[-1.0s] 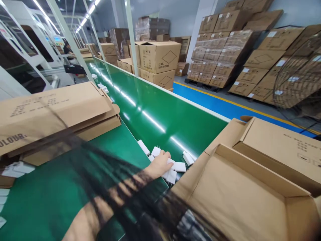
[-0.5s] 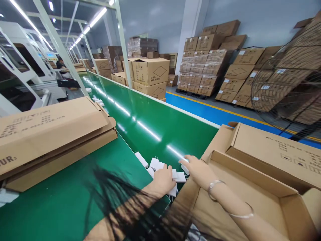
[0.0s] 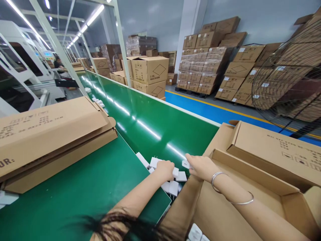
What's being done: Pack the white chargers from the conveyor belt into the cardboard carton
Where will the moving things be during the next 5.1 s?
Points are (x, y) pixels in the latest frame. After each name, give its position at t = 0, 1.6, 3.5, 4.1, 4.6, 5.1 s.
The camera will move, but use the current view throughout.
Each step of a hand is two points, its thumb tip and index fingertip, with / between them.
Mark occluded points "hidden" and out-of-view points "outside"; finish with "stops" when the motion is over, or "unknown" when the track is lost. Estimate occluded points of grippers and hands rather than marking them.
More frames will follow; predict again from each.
bunch of white chargers: (174, 172) outside hidden hidden hidden hidden
bunch of white chargers: (187, 164) outside hidden hidden hidden hidden
white USB charger: hidden hidden (170, 176) (166, 173) (209, 223) outside
white USB charger: hidden (182, 176) (182, 176) (178, 173) outside outside
left hand: (170, 180)/(172, 172) outside (211, 207)/(214, 210) (168, 170)/(167, 164) (202, 205)/(209, 223) (210, 227)/(212, 230)
right hand: (188, 168)/(188, 163) outside unknown

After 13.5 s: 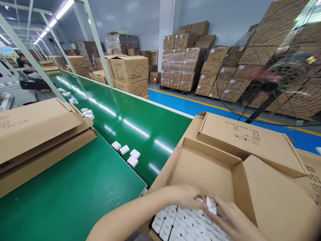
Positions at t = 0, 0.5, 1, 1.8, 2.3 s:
pair of white chargers: (120, 147) (120, 147) (119, 146) (129, 156) (170, 181)
pair of white chargers: (134, 158) (134, 158) (138, 157) (165, 170) (197, 188)
left hand: (209, 208)/(204, 206) (141, 171)/(141, 160) (128, 154)/(129, 150) (131, 168)/(135, 158) (186, 196)/(184, 180)
right hand: (207, 215)/(204, 203) (170, 169)/(168, 172) (139, 161)/(141, 159) (181, 176)/(178, 176) (211, 195)/(201, 190)

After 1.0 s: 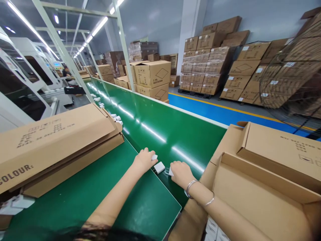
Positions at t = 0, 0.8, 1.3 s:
pair of white chargers: (154, 159) (162, 169) (261, 240)
pair of white chargers: (172, 171) (235, 212) outside
left hand: (155, 164)/(155, 159) (157, 178)/(160, 168) outside/(241, 217)
right hand: (166, 172)/(167, 171) (230, 207)/(221, 203) outside/(266, 236)

